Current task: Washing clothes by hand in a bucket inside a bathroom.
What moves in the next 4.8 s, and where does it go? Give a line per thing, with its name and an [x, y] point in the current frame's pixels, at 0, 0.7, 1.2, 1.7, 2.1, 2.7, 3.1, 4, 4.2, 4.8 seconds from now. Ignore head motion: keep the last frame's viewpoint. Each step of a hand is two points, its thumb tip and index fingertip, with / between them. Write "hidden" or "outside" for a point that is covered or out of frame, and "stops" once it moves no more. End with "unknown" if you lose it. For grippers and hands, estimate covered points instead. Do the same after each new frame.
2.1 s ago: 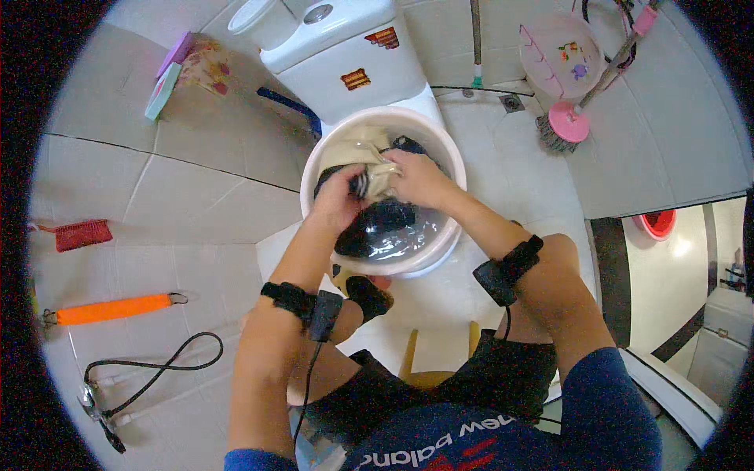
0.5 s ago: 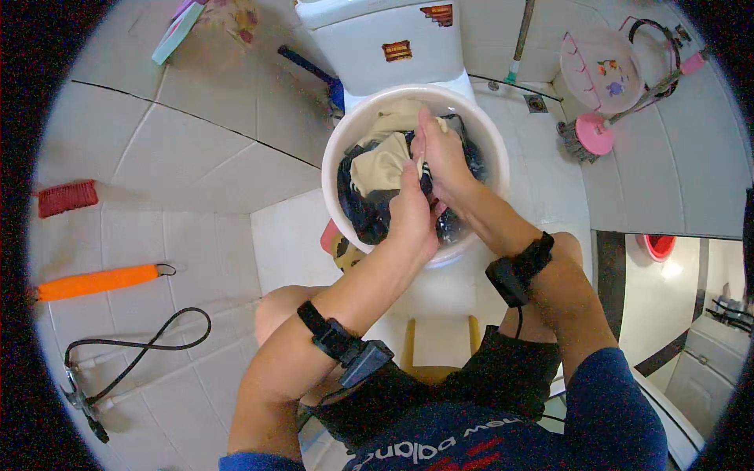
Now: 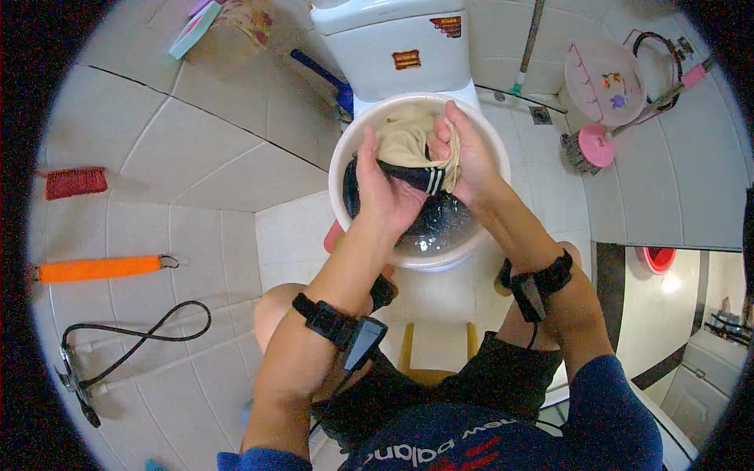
beige and navy garment with striped cuffs: [408, 153] [397, 160] [413, 156] [429, 137] [413, 169] [394, 151] [407, 153] [397, 153] [397, 156] [413, 155]
left hand: [379, 129]/[409, 122] [399, 144]/[414, 140] [408, 140]/[426, 136] [382, 133]/[438, 161] [386, 121]/[393, 127] [395, 139]/[416, 130] [411, 143]/[420, 139] [396, 144]/[406, 146] [399, 147]/[415, 147] [422, 153]/[428, 148]
right hand: [449, 110]/[443, 127] [410, 173]/[404, 147] [443, 125]/[442, 111] [450, 133]/[446, 110] [432, 150]/[424, 145] [410, 155]/[412, 122] [429, 142]/[428, 117] [414, 159]/[419, 134] [424, 148]/[419, 130] [454, 131]/[442, 119]

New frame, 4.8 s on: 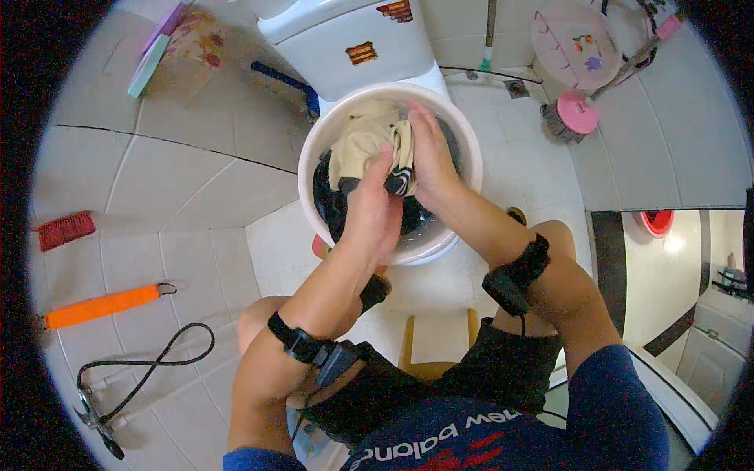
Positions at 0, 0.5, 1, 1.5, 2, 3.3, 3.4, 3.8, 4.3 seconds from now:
beige and navy garment with striped cuffs: [371, 151] [353, 149] [364, 150] [362, 150] [371, 147] [363, 147] [355, 164] [363, 163] [340, 153]
left hand: [378, 148]/[387, 141] [354, 146]/[372, 142] [374, 150]/[383, 143] [333, 134]/[350, 126] [369, 139]/[388, 131] [343, 147]/[365, 133] [344, 149]/[371, 131] [372, 153]/[392, 136] [326, 145]/[348, 131]
right hand: [408, 119]/[397, 109] [366, 167]/[363, 134] [378, 146]/[382, 122] [380, 130]/[379, 114] [366, 139]/[377, 133] [353, 169]/[354, 138] [344, 175]/[357, 143] [396, 104]/[384, 118] [338, 196]/[328, 160]

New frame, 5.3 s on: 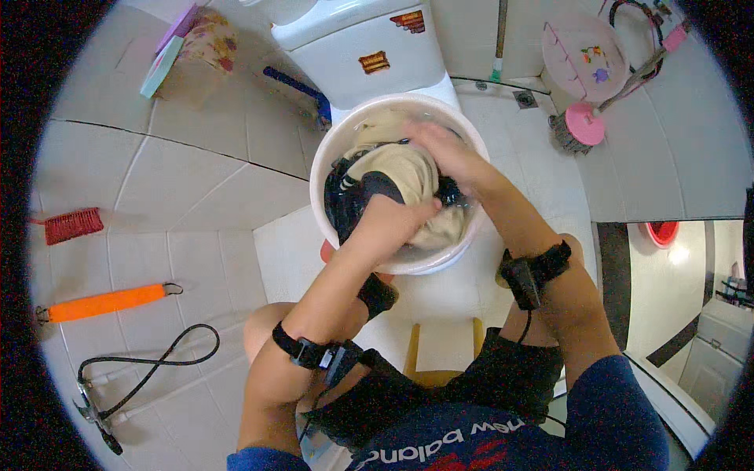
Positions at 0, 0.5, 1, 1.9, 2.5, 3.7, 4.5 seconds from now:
beige and navy garment with striped cuffs: [401, 183] [394, 183] [366, 191] [378, 181] [394, 183] [379, 198] [352, 210]
left hand: [427, 207]/[405, 199] [357, 175]/[359, 192] [346, 134]/[367, 139] [369, 137]/[391, 129] [386, 134]/[404, 125] [409, 150]/[417, 133] [384, 119]/[416, 99]
right hand: [403, 132]/[400, 130] [417, 125]/[413, 118] [374, 193]/[368, 181] [391, 159]/[384, 133] [419, 146]/[401, 126] [433, 117]/[414, 105] [405, 142]/[396, 115]

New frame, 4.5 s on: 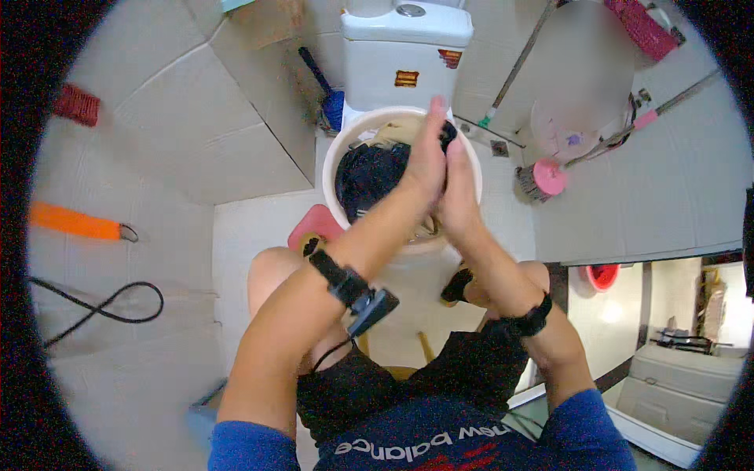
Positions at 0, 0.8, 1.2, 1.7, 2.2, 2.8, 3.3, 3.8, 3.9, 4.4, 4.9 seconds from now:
beige and navy garment with striped cuffs: [391, 174] [383, 177] [382, 174] [360, 171] [366, 171] [356, 172] [362, 170] [363, 167] [356, 171] [362, 169] [454, 124]
left hand: [446, 115]/[460, 112] [446, 101]/[468, 94] [437, 87]/[469, 88] [397, 70]/[442, 70] [395, 74]/[416, 65] [380, 65]/[411, 57] [389, 65]/[423, 58] [387, 58]/[436, 47] [367, 62]/[423, 49] [368, 54]/[426, 44] [415, 62]/[447, 66]
right hand: [466, 130]/[448, 117] [461, 98]/[441, 96] [456, 81]/[436, 89] [423, 89]/[415, 84] [438, 83]/[436, 65] [408, 68]/[421, 85] [414, 57]/[423, 75] [418, 59]/[424, 76] [415, 62]/[423, 75] [433, 60]/[442, 76] [482, 37]/[454, 59]

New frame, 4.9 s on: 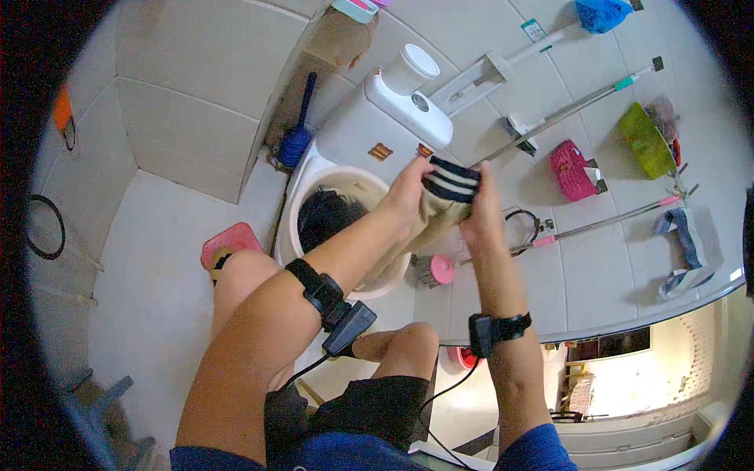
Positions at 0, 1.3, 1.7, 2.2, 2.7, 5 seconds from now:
beige and navy garment with striped cuffs: [434, 214] [329, 211] [429, 213] [345, 212] [429, 213] [434, 210]
left hand: [436, 161]/[449, 173] [412, 170]/[426, 179] [431, 170]/[442, 178] [416, 160]/[428, 168] [433, 159]/[447, 168] [430, 150]/[447, 163]
right hand: [483, 168]/[455, 171] [405, 159]/[411, 171] [433, 153]/[436, 168] [396, 174]/[401, 184] [436, 151]/[438, 164] [438, 147]/[441, 164]

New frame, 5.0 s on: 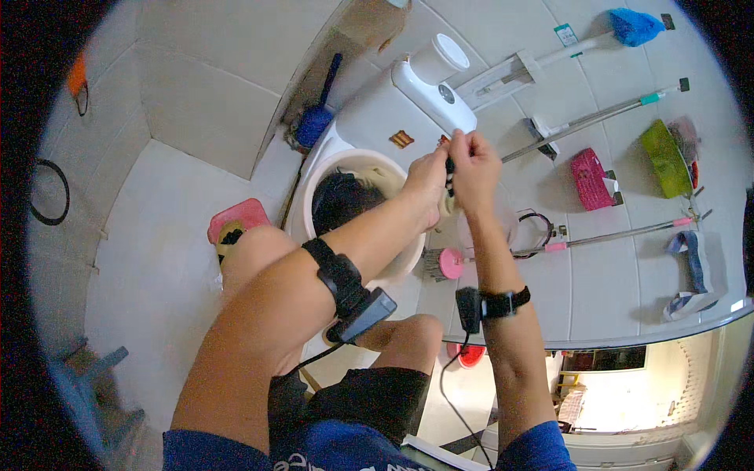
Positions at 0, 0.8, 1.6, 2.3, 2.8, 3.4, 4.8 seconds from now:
beige and navy garment with striped cuffs: [445, 200] [440, 204] [387, 241] [408, 221] [410, 222] [378, 233] [379, 226]
left hand: [446, 139]/[461, 154] [442, 144]/[453, 157] [420, 140]/[431, 152] [422, 154]/[428, 168] [434, 168]/[424, 184] [382, 213]/[389, 191] [386, 191]/[382, 190]
right hand: [456, 135]/[457, 154] [461, 137]/[458, 154] [431, 153]/[430, 172] [463, 174]/[445, 176] [434, 205]/[432, 194] [403, 228]/[411, 218] [404, 206]/[396, 204]

